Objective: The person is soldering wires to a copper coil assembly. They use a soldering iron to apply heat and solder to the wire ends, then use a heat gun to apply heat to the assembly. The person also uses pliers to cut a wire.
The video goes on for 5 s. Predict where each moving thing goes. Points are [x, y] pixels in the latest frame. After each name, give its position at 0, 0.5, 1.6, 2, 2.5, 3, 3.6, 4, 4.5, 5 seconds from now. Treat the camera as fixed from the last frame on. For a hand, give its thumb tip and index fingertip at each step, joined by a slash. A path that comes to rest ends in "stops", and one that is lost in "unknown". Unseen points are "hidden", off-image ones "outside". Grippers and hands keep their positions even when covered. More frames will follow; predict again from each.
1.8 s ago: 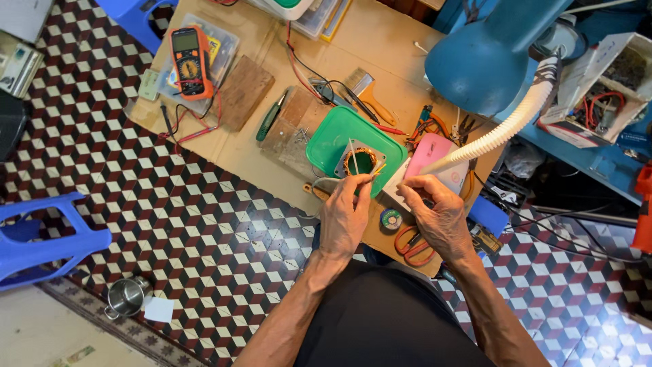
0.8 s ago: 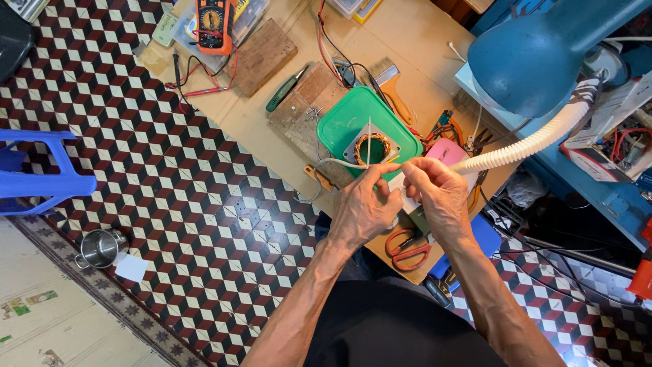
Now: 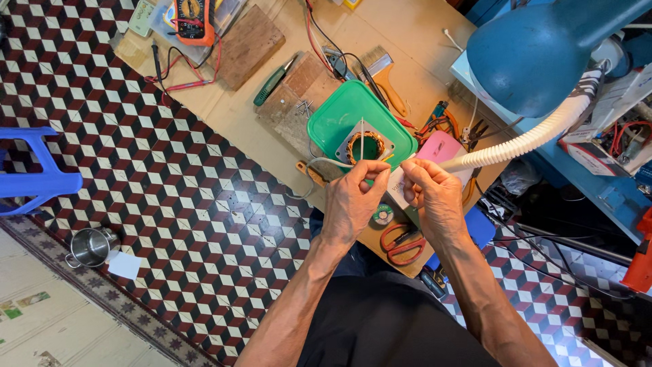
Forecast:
right hand: [410, 166]/[403, 167] [407, 163]/[401, 167] [399, 162]/[394, 166] [397, 166]/[392, 169] [387, 173]/[391, 167] [391, 153]/[396, 149] [395, 169]/[400, 166] [397, 167]/[403, 160] [390, 174]/[393, 165] [393, 155]/[399, 149]

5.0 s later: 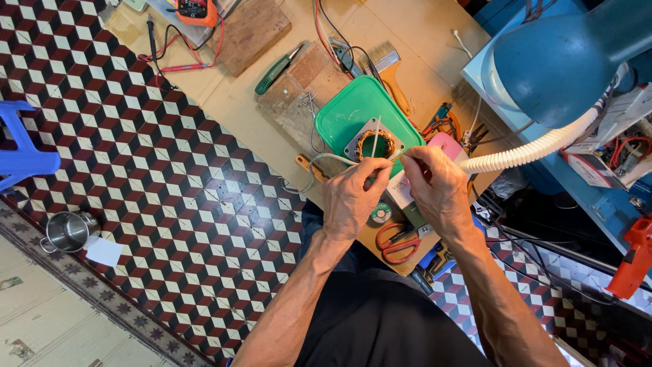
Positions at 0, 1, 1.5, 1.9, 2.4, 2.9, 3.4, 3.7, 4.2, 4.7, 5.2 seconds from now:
right hand: [402, 161]/[410, 155] [402, 164]/[405, 160] [401, 174]/[406, 169] [403, 163]/[409, 157] [403, 171]/[403, 171] [399, 164]/[407, 162] [406, 181]/[408, 168] [402, 176]/[402, 162] [402, 166]/[405, 165] [403, 173]/[408, 160] [398, 174]/[402, 163]

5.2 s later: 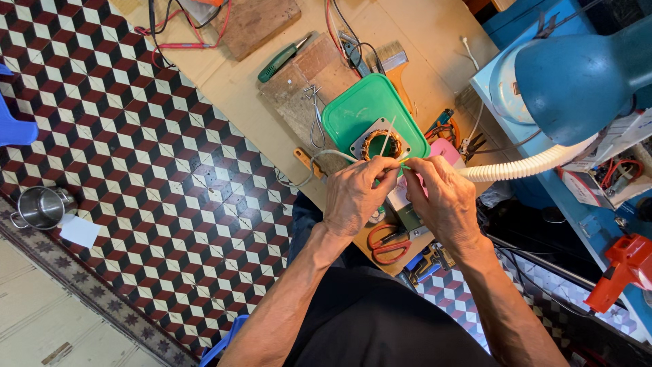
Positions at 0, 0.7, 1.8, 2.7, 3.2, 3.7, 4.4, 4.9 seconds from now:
right hand: [405, 175]/[411, 164] [408, 179]/[413, 165] [406, 179]/[413, 168] [409, 161]/[408, 171] [402, 175]/[409, 165] [407, 170]/[406, 173] [405, 176]/[409, 162] [405, 180]/[408, 165]

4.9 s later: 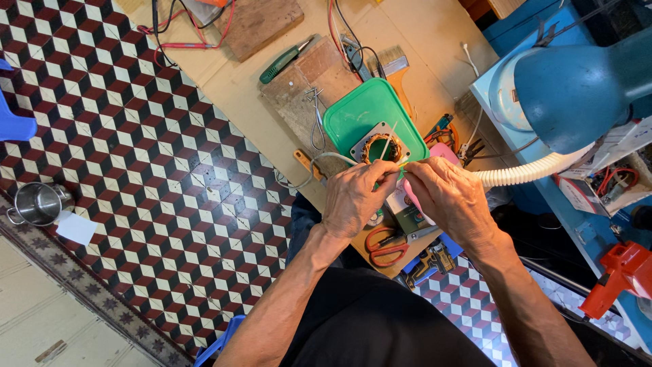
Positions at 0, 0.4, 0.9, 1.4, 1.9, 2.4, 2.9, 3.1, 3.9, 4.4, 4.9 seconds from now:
orange soldering gun: [628, 268] [628, 268] [628, 268] [628, 268] [628, 268] [629, 264] outside outside outside [517, 314] [480, 282]
small green and blue solder spool: [375, 217] [375, 217] [375, 217] [375, 217] [375, 217] [375, 217] [375, 217] [375, 217] [375, 217] [375, 220] [391, 272]
left hand: [396, 178]/[393, 169] [396, 179]/[393, 169] [395, 178]/[391, 170] [391, 181]/[393, 170] [390, 194]/[389, 173] [439, 252]/[426, 252] [433, 250]/[416, 251] [448, 252]/[441, 247] [369, 224]/[367, 204] [383, 227]/[373, 209] [391, 243]/[404, 237]
right hand: [407, 183]/[410, 168] [405, 178]/[409, 169] [423, 167]/[420, 169] [405, 185]/[407, 173] [539, 242]/[549, 236] [606, 271]/[581, 268] [648, 260]/[636, 256] [651, 218]/[643, 218] [637, 258]/[641, 254] [473, 307]/[474, 301] [442, 289]/[461, 281]

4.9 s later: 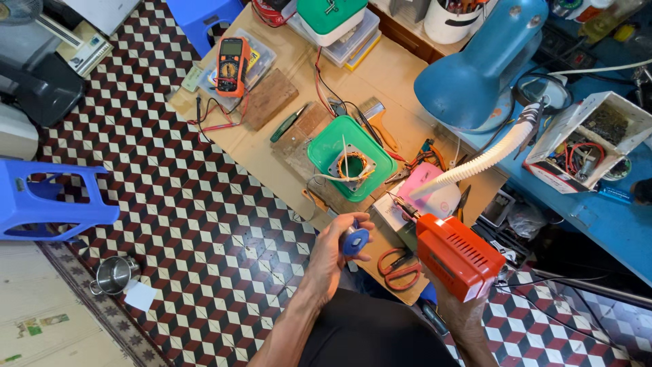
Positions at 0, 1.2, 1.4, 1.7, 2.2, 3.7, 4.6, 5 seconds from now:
orange soldering gun: [458, 257] [437, 214] [439, 211] [438, 214] [441, 219] [446, 226] [441, 222] [439, 221]
small green and blue solder spool: [354, 242] [338, 183] [342, 183] [342, 179] [343, 180] [346, 180] stops
left hand: [347, 216]/[365, 216] [349, 185]/[341, 167] [354, 187]/[344, 168] [354, 184]/[344, 162] [356, 185]/[346, 163] [359, 186]/[350, 165] stops
right hand: [425, 270]/[439, 259] [402, 222]/[406, 216] [405, 222]/[411, 218] [404, 226]/[411, 223] [406, 234]/[411, 232] [412, 242]/[419, 238] [408, 237]/[412, 234] [405, 234]/[409, 232]

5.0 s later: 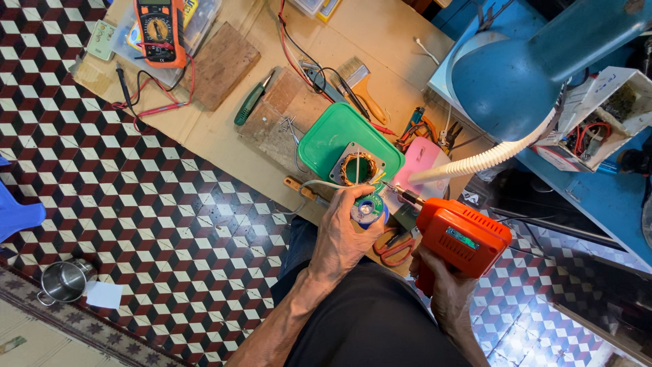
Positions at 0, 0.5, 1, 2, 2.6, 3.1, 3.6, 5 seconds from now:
small green and blue solder spool: [368, 210] [344, 207] [333, 204] stops
grey cable with yellow wire ends: [332, 185] [325, 185] [321, 180] stops
left hand: [383, 217]/[369, 189] [360, 212]/[345, 187] [347, 207]/[329, 180] stops
right hand: [425, 250]/[426, 244] [431, 249]/[434, 235] [428, 250]/[431, 241] [430, 247]/[433, 237] [427, 246]/[432, 234] [427, 248]/[431, 238] [430, 249]/[435, 232] [427, 249]/[436, 231]

